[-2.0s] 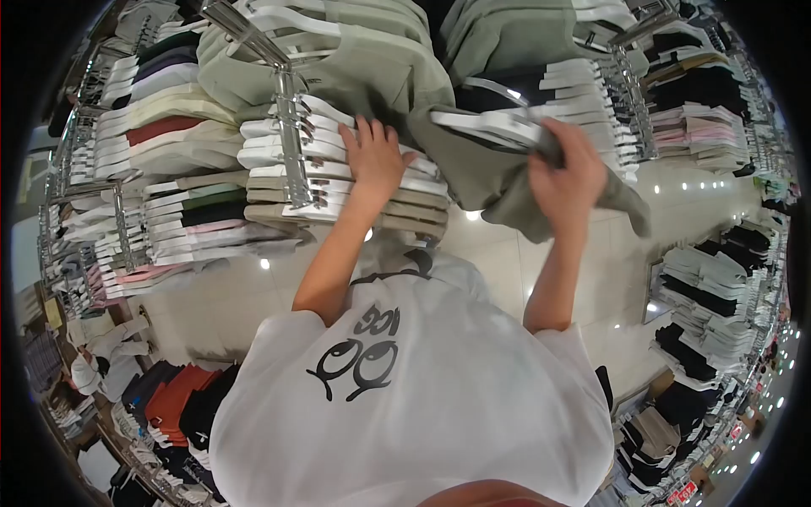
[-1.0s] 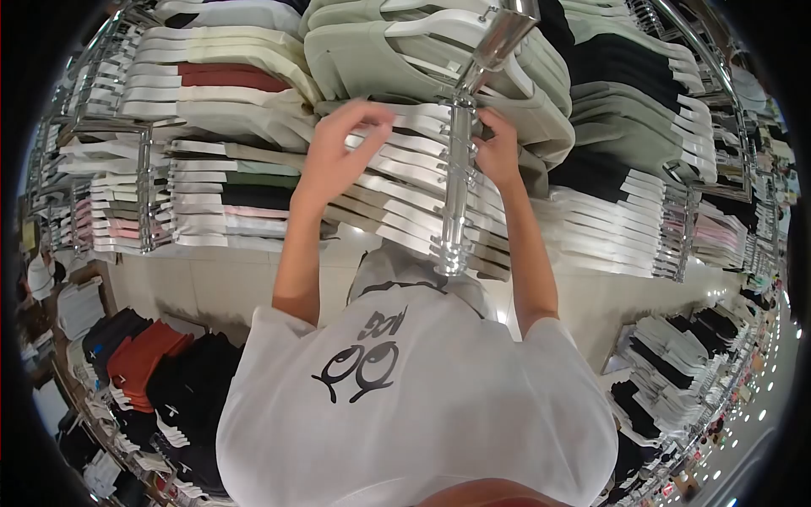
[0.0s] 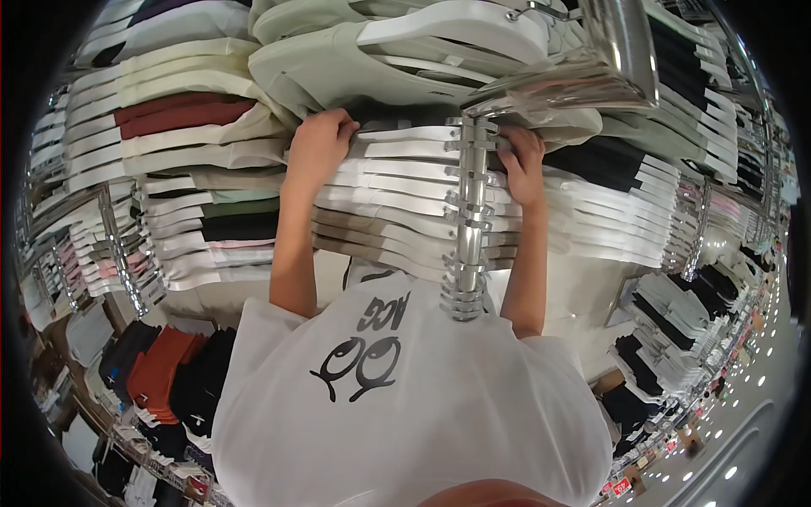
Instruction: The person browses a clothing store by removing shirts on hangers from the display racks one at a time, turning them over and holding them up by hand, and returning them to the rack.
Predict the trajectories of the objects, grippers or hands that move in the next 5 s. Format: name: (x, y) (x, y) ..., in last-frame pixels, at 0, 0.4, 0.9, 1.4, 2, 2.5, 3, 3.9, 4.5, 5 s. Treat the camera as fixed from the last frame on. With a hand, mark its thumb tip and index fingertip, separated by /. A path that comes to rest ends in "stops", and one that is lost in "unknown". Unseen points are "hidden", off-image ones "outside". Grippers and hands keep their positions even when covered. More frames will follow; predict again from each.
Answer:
olive green shirt on hanger: (418, 128) (430, 121) (415, 121) (493, 143) (578, 238) stops
white T-shirt on hanger: (602, 257) (602, 257) (602, 257) (602, 257) (601, 244) (622, 250) (632, 275) (611, 249) (625, 286) (617, 280)
left hand: (351, 123)/(346, 122) (389, 102)/(383, 106) (378, 99)/(368, 109) (362, 102)/(351, 100) (625, 323)/(622, 323) (635, 292)/(640, 281) (662, 335)/(658, 320) (641, 350)/(637, 349) (646, 357)/(654, 345) (648, 341)/(645, 335)
right hand: (501, 148)/(498, 134) (510, 139)/(508, 142) (496, 143)/(498, 146) (563, 208)/(572, 194) (657, 276)/(668, 274) (662, 282)/(670, 283) (669, 309)/(685, 318) (651, 295)/(644, 289) (657, 361)/(680, 329) (661, 333)/(665, 328)

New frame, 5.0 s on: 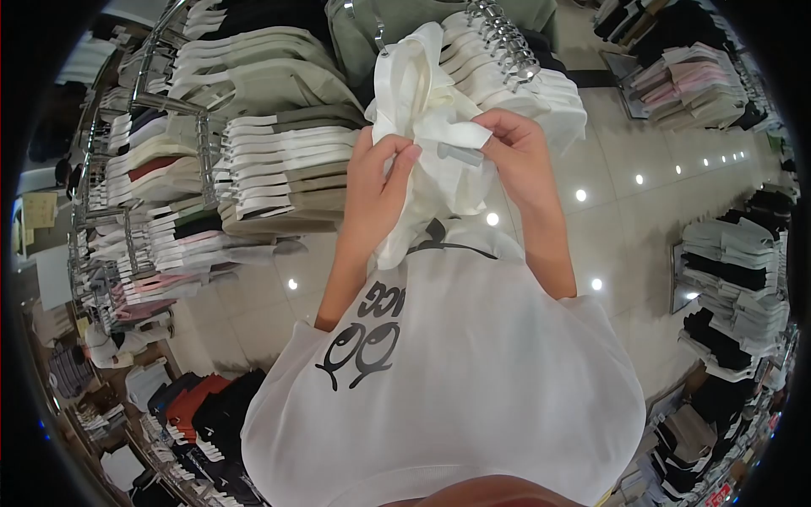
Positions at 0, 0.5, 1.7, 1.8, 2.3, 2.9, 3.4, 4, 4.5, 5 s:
white T-shirt on hanger: (431, 146) (441, 146) (416, 153) (423, 159) (429, 172) (431, 167) (433, 170) (423, 195) (367, 222) (470, 183)
left hand: (421, 153)/(413, 151) (416, 173)/(411, 160) (368, 204)/(377, 194) (404, 205)/(403, 191) (444, 216)/(426, 198) (424, 195)/(413, 185) (413, 199)/(408, 189) (351, 212)/(352, 212) (458, 228)/(453, 221) (325, 185)/(331, 171)
right hand: (470, 138)/(461, 123) (476, 152)/(477, 152) (438, 183)/(448, 178) (434, 189)/(452, 189) (448, 166)/(447, 198) (438, 181)/(428, 196) (430, 206)/(421, 188) (548, 159)/(567, 149) (432, 211)/(457, 158) (562, 178)/(603, 136)

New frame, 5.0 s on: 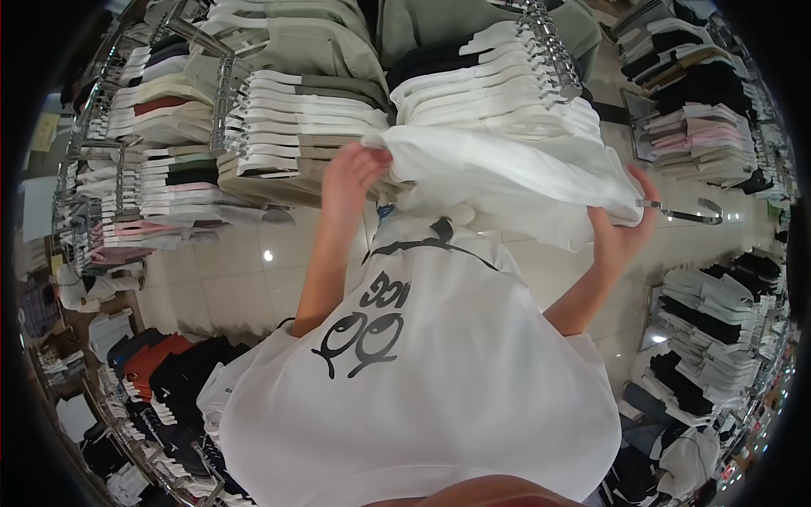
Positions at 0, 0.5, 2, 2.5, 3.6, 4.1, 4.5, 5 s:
white T-shirt on hanger: (507, 180) (500, 169) (611, 215) (575, 184) (528, 141) (517, 135) (516, 125) (535, 121)
left hand: (349, 152)/(358, 140) (357, 143)/(385, 120) (570, 323)/(598, 293) (546, 202)/(548, 184) (492, 138)/(489, 124) (462, 132)/(457, 116) (486, 129)/(486, 112) (486, 133)/(491, 108)
right hand: (588, 196)/(632, 168) (597, 197)/(639, 168) (659, 205)/(662, 213) (595, 142)/(607, 141) (553, 140)/(569, 128) (545, 150)/(565, 144) (531, 140)/(555, 127) (597, 144)/(609, 138)

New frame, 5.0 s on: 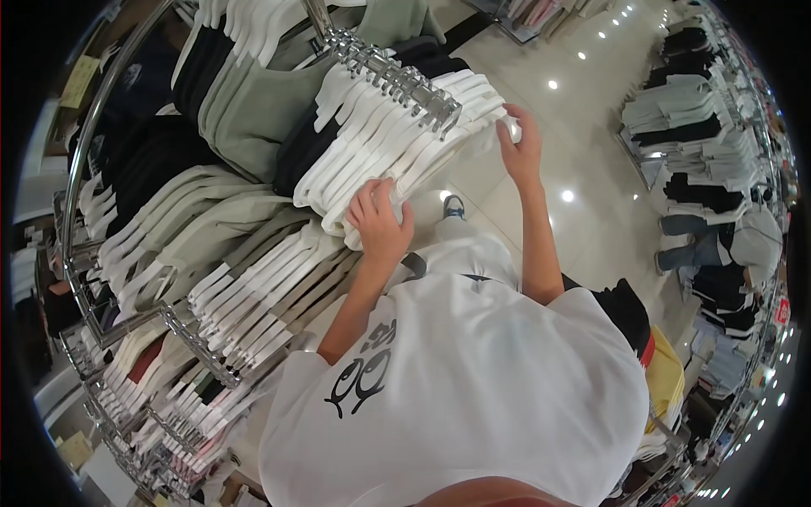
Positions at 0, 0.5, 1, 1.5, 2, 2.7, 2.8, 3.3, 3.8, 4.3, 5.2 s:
white T-shirt on hanger: (437, 167) (449, 152) (439, 160) (450, 163) (458, 171) (463, 184) (451, 183) (440, 182) (484, 143) (460, 157) hidden
white T-shirt with small chest print on hanger: hidden hidden hidden hidden hidden (458, 117) (458, 114) (488, 113) (525, 95) (600, 79) (506, 204)
left hand: (405, 203)/(391, 181) (513, 157)/(518, 145) (503, 145)/(487, 110) (507, 172)/(496, 141) (510, 181)/(504, 153) (532, 140)/(529, 122) (514, 145)/(508, 130) (500, 150)/(501, 139) (472, 120)/(436, 127) (454, 116)/(419, 125) (492, 254)/(458, 255)
right hand: (500, 122)/(507, 107) (457, 73)/(447, 65) (478, 92)/(467, 72) (500, 118)/(496, 106) (494, 109)/(488, 98) (492, 109)/(485, 98) (492, 118)/(484, 105) (513, 104)/(513, 94) (568, 69)/(567, 60) (697, 62)/(700, 61) (535, 119)/(533, 112)

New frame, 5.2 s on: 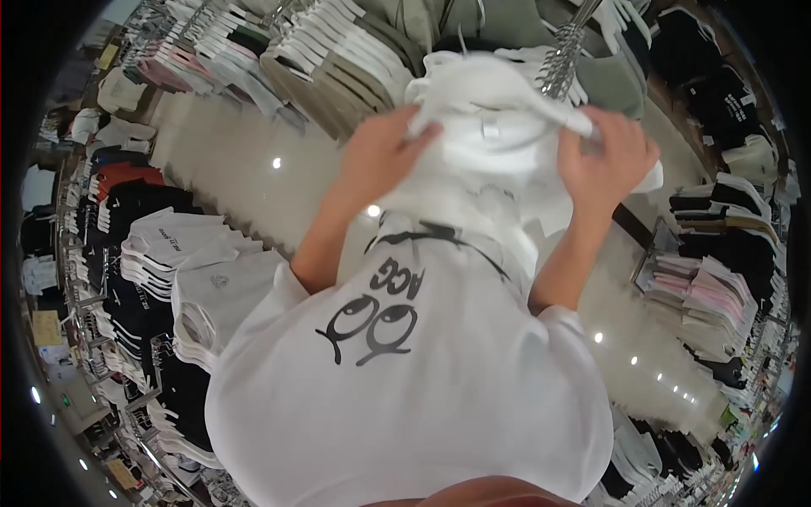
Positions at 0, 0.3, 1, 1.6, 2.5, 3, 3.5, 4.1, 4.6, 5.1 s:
white T-shirt with small chest print on hanger: (488, 158) (364, 114) (155, 211) (228, 134) (242, 142) (249, 139) (258, 133) (267, 118) (251, 139) (262, 135)
left hand: (436, 149)/(424, 123) (258, 74)/(256, 69) (134, 130)/(146, 141) (154, 132)/(157, 133) (216, 147)/(221, 140) (235, 153)/(235, 140) (242, 146)/(245, 139) (232, 130)/(235, 131) (223, 138)/(221, 142) (201, 150)/(199, 138)
right hand: (576, 127)/(580, 115) (494, 153)/(517, 105) (260, 189)/(261, 186) (272, 115)/(294, 103) (230, 124)/(233, 129) (240, 127)/(249, 121) (247, 126)/(264, 118) (279, 132)/(293, 118) (260, 147)/(285, 110) (267, 129)/(284, 99)

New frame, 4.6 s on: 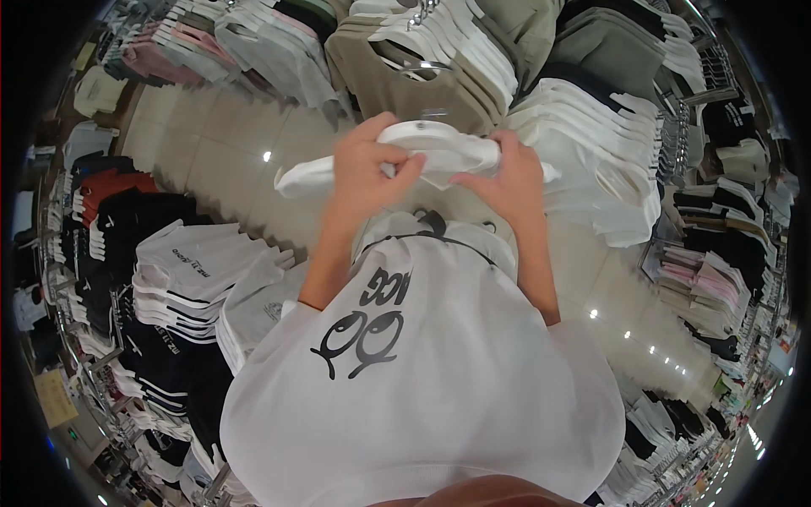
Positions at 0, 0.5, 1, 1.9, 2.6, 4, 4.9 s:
white T-shirt with small chest print on hanger: (431, 162) (447, 161) (481, 160) (499, 163) (493, 161) (498, 167) (490, 166)
left hand: (416, 160)/(405, 165) (427, 187)/(420, 165) (357, 139)/(369, 141) (375, 126)/(377, 121) (378, 136)/(384, 129) (397, 146)/(395, 133) (411, 126)/(388, 124)
right hand: (454, 178)/(493, 137) (485, 163)/(516, 131) (555, 172)/(591, 151) (566, 179)/(607, 159) (564, 180)/(604, 155) (567, 186)/(607, 162) (557, 185)/(595, 158)

